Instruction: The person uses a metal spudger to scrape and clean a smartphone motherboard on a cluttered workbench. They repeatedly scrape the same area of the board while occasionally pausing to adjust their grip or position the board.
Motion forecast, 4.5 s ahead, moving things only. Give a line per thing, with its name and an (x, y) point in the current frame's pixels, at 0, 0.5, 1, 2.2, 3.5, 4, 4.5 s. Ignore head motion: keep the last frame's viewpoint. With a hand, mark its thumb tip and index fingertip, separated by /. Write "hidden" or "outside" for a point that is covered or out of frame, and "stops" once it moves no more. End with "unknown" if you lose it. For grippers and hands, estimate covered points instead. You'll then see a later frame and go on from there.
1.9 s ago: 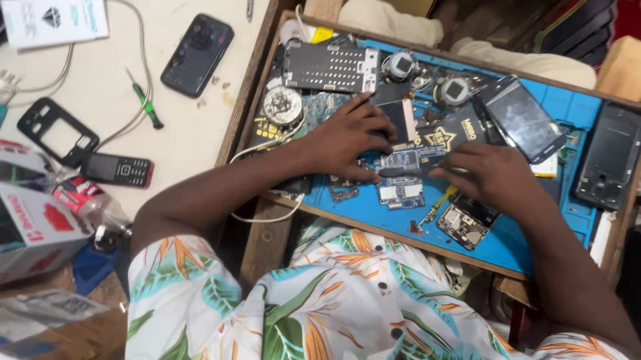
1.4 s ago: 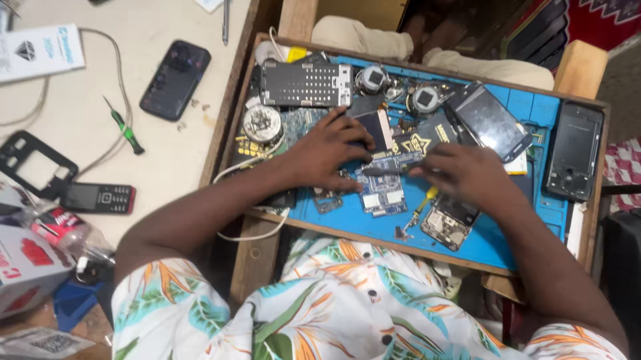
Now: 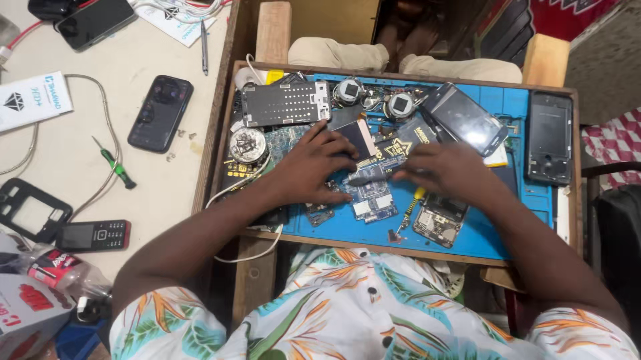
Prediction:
dark metal spudger: (382, 178) (379, 185) (377, 181) (386, 205) (399, 190) (398, 189) (392, 189)
right hand: (398, 186)/(407, 177) (395, 191)/(405, 182) (395, 189)/(410, 182) (405, 206)/(410, 198) (417, 193)/(429, 184) (411, 192)/(421, 181) (408, 194)/(419, 185)

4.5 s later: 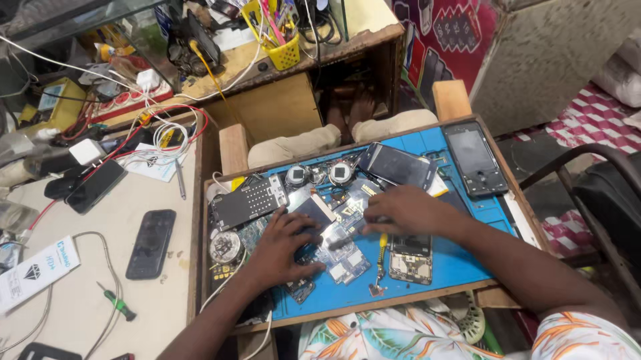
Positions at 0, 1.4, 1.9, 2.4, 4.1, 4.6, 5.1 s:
dark metal spudger: (354, 236) (346, 221) (350, 223) (342, 225) (347, 213) (347, 216) (340, 201)
blue smartphone motherboard: (342, 255) (337, 239) stops
right hand: (367, 236)/(377, 225) (363, 222)/(359, 213) (362, 226)/(361, 211) (358, 223)/(357, 211) (366, 216)/(361, 205) (365, 219)/(357, 205) (366, 206)/(351, 199)

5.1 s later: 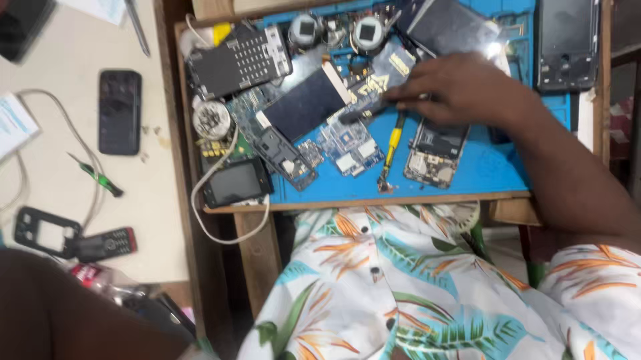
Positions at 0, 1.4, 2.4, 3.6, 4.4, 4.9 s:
dark metal spudger: (373, 107) (373, 117) (366, 198) (370, 123) (354, 137) (359, 135)
blue smartphone motherboard: (350, 144) (347, 152) (345, 152) (347, 154) (348, 159) (351, 158)
left hand: (181, 130)/(137, 94) (332, 172)/(329, 115) (330, 177)/(329, 117) (331, 178)/(328, 118) (333, 178)/(333, 116) (336, 179)/(335, 119)
right hand: (404, 118)/(386, 106) (403, 119)/(388, 108) (391, 203)/(375, 186) (399, 136)/(371, 127) (387, 147)/(357, 134) (389, 146)/(358, 135)

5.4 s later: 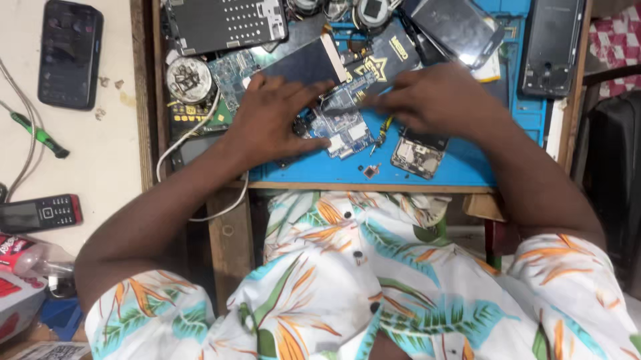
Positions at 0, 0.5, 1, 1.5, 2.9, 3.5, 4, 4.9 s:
dark metal spudger: (359, 106) (371, 98) (392, 72) (391, 70) (355, 117) (359, 114) (369, 87) (375, 67)
blue smartphone motherboard: (342, 127) (339, 129) (341, 125) (342, 123) (344, 114) (349, 111) (346, 109) (349, 114)
left hand: (326, 143)/(330, 78) (326, 150)/(329, 83) (325, 148)/(325, 91) (325, 144)/(322, 107) (325, 139)/(323, 99) stops
right hand: (390, 111)/(359, 96) (401, 104)/(378, 91) (415, 79)/(398, 70) (421, 64)/(405, 62) (401, 100)/(367, 93) (399, 101)/(365, 97) (402, 97)/(370, 87) (403, 84)/(370, 70)

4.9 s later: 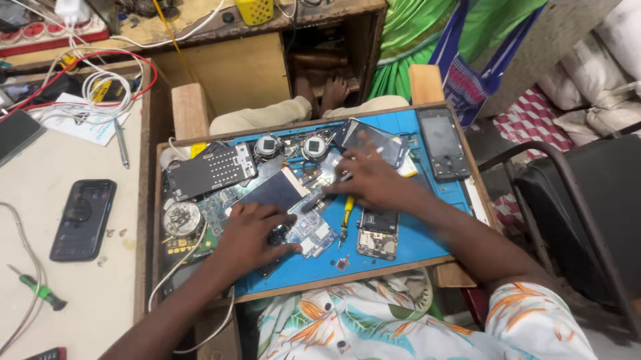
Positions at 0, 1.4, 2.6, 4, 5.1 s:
right hand: (348, 202)/(319, 197) (349, 199)/(322, 191) (353, 203)/(329, 198) (350, 202)/(332, 194) (355, 200)/(331, 192)

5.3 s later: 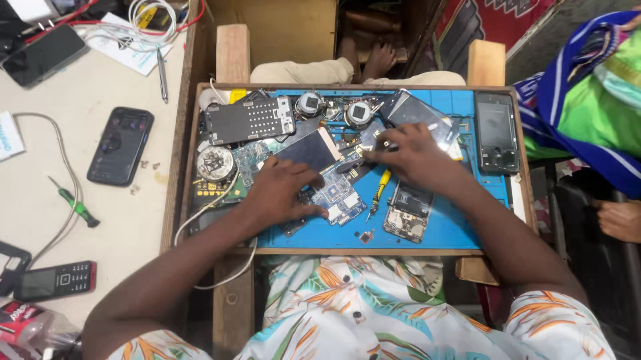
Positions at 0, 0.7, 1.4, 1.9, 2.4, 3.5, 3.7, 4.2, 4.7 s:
dark metal spudger: (360, 161) (352, 175) (369, 160) (357, 186) (362, 183) (363, 182) (351, 197) (361, 176) (349, 192)
right hand: (384, 168)/(360, 159) (388, 176)/(361, 168) (391, 166)/(370, 158) (380, 179)/(354, 182) (385, 192)/(358, 184) (392, 198)/(361, 189) (387, 193)/(356, 188) (384, 185)/(358, 179) (376, 194)/(349, 187)

